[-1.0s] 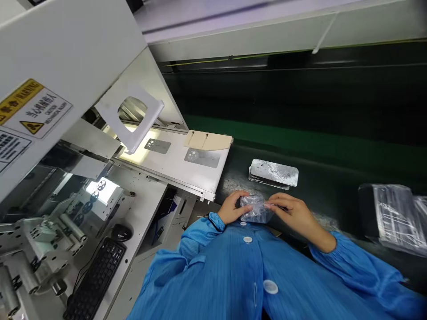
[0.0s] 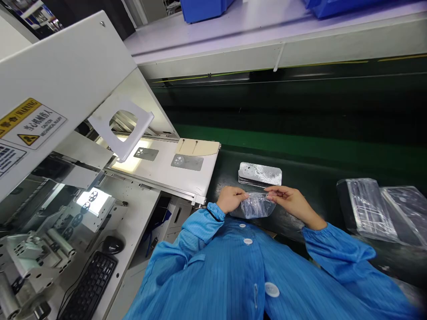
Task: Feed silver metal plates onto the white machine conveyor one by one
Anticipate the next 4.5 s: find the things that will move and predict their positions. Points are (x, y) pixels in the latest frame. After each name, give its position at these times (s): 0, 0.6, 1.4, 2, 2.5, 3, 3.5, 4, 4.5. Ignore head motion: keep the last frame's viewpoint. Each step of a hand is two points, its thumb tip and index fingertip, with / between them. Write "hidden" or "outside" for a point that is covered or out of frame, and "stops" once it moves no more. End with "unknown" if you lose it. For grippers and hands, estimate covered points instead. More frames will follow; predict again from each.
clear plastic bag of metal plates: (257, 205) (252, 201) (257, 205) (256, 212) (258, 207) (249, 197) (243, 201) (271, 208) (272, 215)
left hand: (246, 195)/(247, 199) (251, 189)/(251, 196) (251, 191)/(248, 197) (255, 206)/(249, 206) (264, 212)/(255, 210) (249, 208)/(245, 207) (246, 198)/(242, 198) (284, 206)/(269, 198) (278, 185)/(273, 194)
right hand: (266, 195)/(264, 192) (259, 208)/(263, 213) (272, 206)/(273, 193) (269, 201)/(267, 206) (262, 195)/(265, 201) (261, 185)/(265, 194) (253, 198)/(251, 200) (273, 205)/(270, 213) (298, 224)/(295, 229)

